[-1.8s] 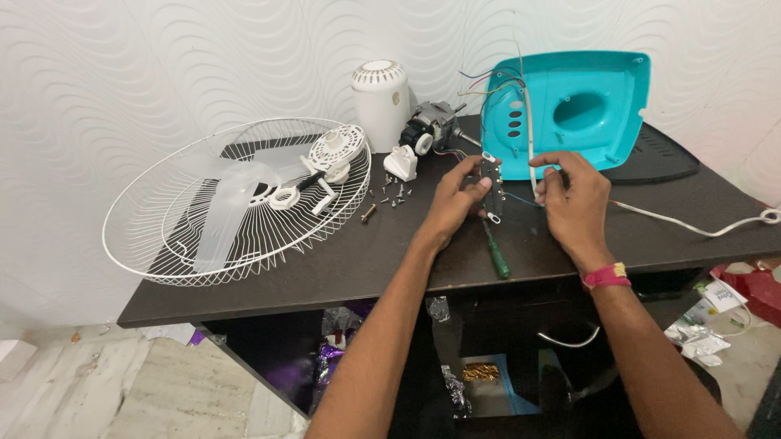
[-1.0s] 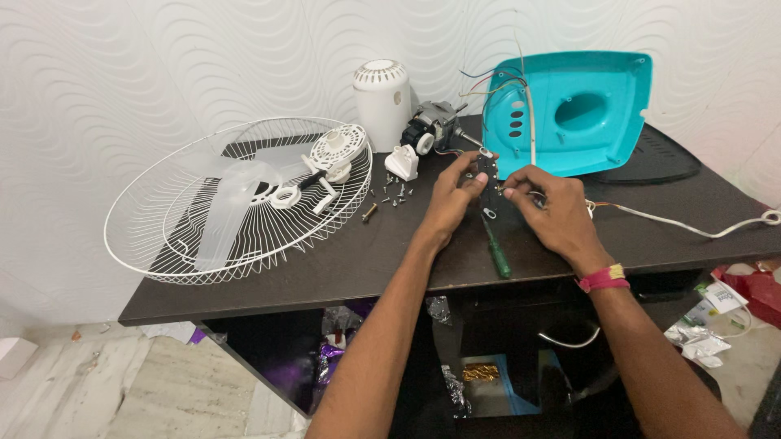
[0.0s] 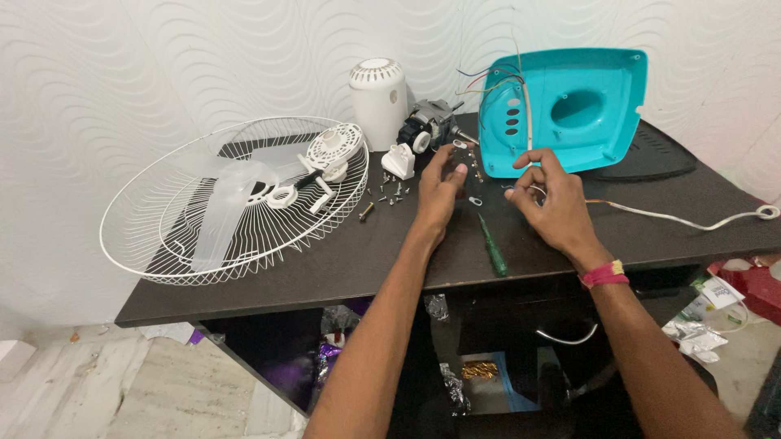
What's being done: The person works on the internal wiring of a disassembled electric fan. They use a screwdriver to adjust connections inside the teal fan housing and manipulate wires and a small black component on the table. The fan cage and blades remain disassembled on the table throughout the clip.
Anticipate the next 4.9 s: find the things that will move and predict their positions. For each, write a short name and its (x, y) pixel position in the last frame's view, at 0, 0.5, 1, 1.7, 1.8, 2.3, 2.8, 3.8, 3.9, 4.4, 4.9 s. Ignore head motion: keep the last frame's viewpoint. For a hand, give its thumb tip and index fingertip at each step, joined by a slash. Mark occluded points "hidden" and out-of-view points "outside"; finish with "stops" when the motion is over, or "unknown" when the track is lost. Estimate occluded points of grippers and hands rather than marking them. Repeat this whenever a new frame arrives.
black push-button switch block: (467, 172) (463, 171) (463, 172) (472, 170) (477, 170) (480, 171) (479, 173) (463, 163) (462, 169) (444, 176) (425, 183)
left hand: (465, 167)/(468, 147) (461, 167)/(464, 147) (463, 167)/(466, 147) (469, 166)/(469, 149) (473, 169)/(470, 153) (475, 170)/(468, 158) (476, 173)/(469, 158) (452, 189)/(463, 155) (451, 195)/(461, 163) (465, 183)/(465, 163) (506, 213)/(508, 184)
right hand: (510, 191)/(520, 166) (513, 181)/(514, 179) (503, 185)/(507, 188) (498, 198)/(507, 176) (495, 201)/(505, 180) (497, 197)/(513, 180) (498, 195)/(511, 185) (573, 155)/(575, 138) (584, 155)/(589, 138) (644, 149)/(630, 147) (617, 216)/(592, 181)

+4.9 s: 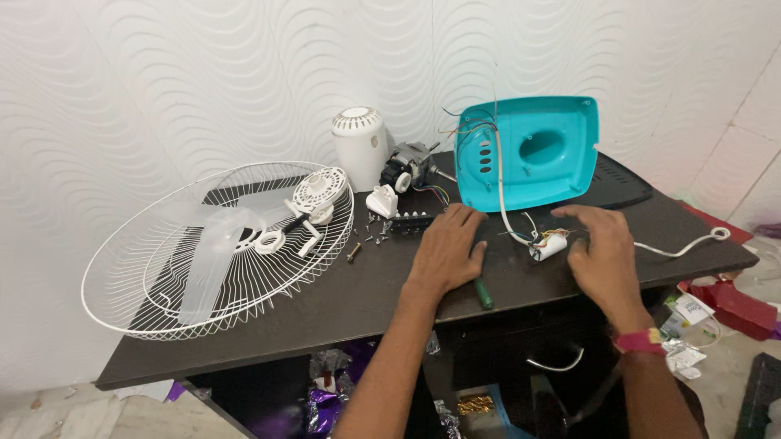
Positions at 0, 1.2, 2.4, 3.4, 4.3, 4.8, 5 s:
white wiring cable with capacitor: (503, 210) (484, 210) (490, 214) (488, 196) (481, 206) stops
left hand: (483, 246)/(482, 218) (498, 268)/(491, 242) (458, 209)/(465, 224) (466, 208)/(464, 228) (469, 217)/(466, 213) (465, 215)/(461, 224) (464, 213)/(459, 226)
right hand: (584, 243)/(559, 212) (516, 256)/(528, 237) (514, 254)/(522, 229) (479, 228)/(483, 222) (483, 225)/(488, 219) (478, 232)/(480, 228) (478, 233)/(480, 229)

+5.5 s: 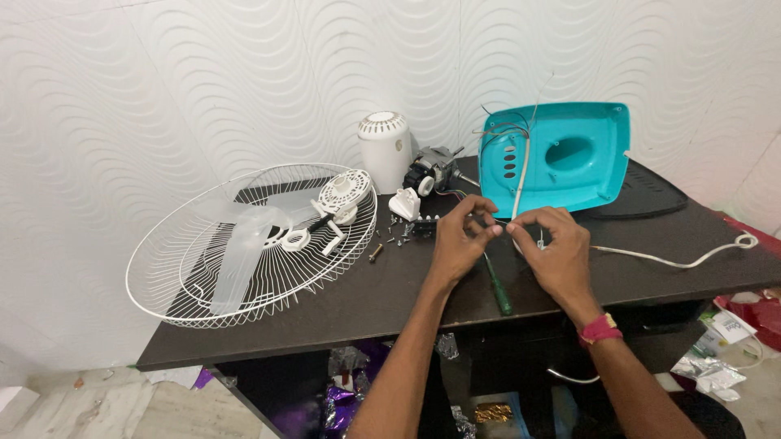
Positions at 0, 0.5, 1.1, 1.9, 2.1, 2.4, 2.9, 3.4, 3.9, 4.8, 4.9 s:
left hand: (500, 230)/(494, 212) (496, 221)/(490, 225) (480, 206)/(477, 232) (512, 226)/(493, 216) (519, 227)/(508, 209) (507, 221)/(509, 204) (505, 216)/(503, 212) (496, 212)/(488, 219) (489, 209)/(482, 228) (501, 223)/(500, 218) (501, 222)/(495, 220)
right hand: (510, 227)/(517, 225) (510, 232)/(515, 228) (512, 229)/(519, 226) (535, 243)/(537, 241) (523, 239)/(523, 236) (514, 230)/(511, 226) (511, 225)/(513, 226) (512, 228)/(514, 227) stops

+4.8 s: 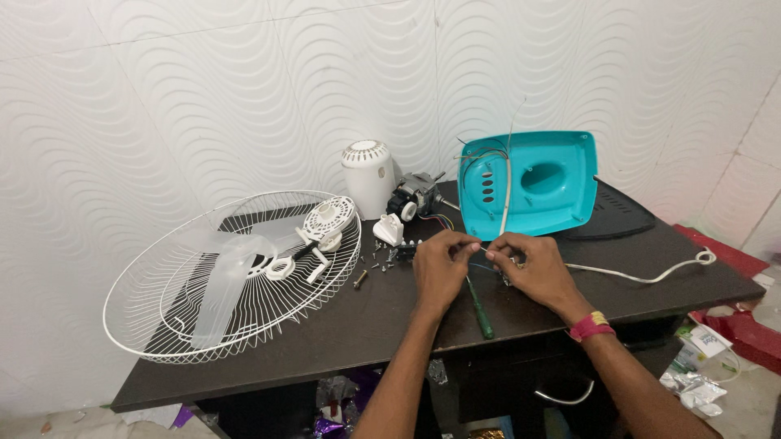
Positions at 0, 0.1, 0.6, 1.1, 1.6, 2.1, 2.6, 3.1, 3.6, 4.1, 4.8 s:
left hand: (478, 246)/(476, 241) (478, 245)/(472, 243) (475, 242)/(469, 250) (462, 225)/(454, 268) (479, 244)/(487, 227) (485, 247)/(486, 240) (482, 252)/(474, 249) (452, 223)/(456, 242) (477, 243)/(479, 238) (476, 245)/(468, 250) (463, 230)/(472, 259)
right hand: (488, 254)/(490, 251) (488, 255)/(490, 252) (488, 257)/(490, 254) (485, 260)/(489, 254) (489, 254)/(492, 250) (488, 258)/(489, 252) (487, 263)/(490, 256) (488, 262)/(492, 257) (490, 258)/(492, 256) (489, 261)/(494, 256) (501, 243)/(504, 245)

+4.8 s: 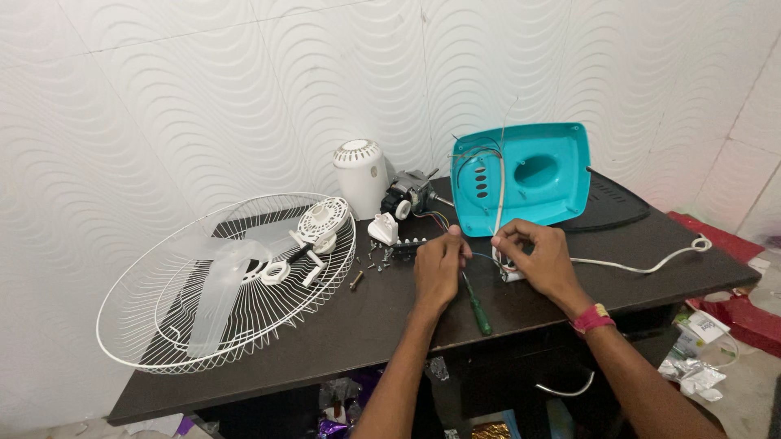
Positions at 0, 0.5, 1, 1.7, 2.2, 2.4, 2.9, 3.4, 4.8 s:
white wiring cable with capacitor: (498, 224) (498, 227) (497, 229) (496, 230) (497, 232) (497, 232) (498, 221) (552, 202) (546, 218)
left hand: (456, 228)/(466, 256) (508, 282)/(501, 242) (501, 270)/(500, 258) (501, 276)/(500, 259) (482, 264)/(485, 249) (476, 261)/(478, 247) (478, 262)/(478, 255) (479, 262)/(480, 255) (477, 166)/(494, 183)
right hand: (495, 239)/(498, 241) (513, 225)/(515, 228) (496, 245)/(500, 243) (500, 236)/(501, 237) (524, 223)/(532, 220) (527, 221)/(535, 217) (500, 226)/(515, 220) (550, 184)/(549, 175) (543, 225)/(544, 220)

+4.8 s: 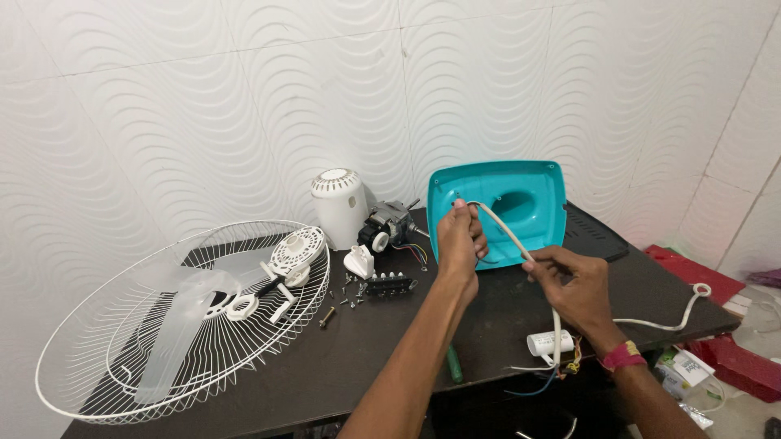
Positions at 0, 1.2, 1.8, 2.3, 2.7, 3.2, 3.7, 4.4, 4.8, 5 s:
white wiring cable with capacitor: (527, 256) (546, 293) (553, 246) (555, 248) (556, 244) (554, 246) (557, 250) (530, 227) (530, 229) (526, 253)
teal fan base housing: (497, 212) (497, 212) (497, 212) (497, 212) (499, 216) (506, 223) stops
left hand: (459, 201)/(476, 218) (475, 197)/(501, 223) (531, 219)/(547, 235) (503, 242)/(499, 236) (442, 217)/(424, 207) (436, 228)/(428, 208) (444, 227)/(420, 196) (540, 281)/(529, 268) (534, 284)/(530, 277) (519, 272)/(514, 273)
right hand: (526, 262)/(527, 257) (530, 259)/(509, 277) (555, 243)/(545, 251) (558, 245)/(552, 246) (557, 244)/(552, 245) (551, 245)/(554, 250) (550, 242)/(557, 244) (526, 227)/(535, 228) (527, 229)/(537, 223) (542, 233)/(542, 217)

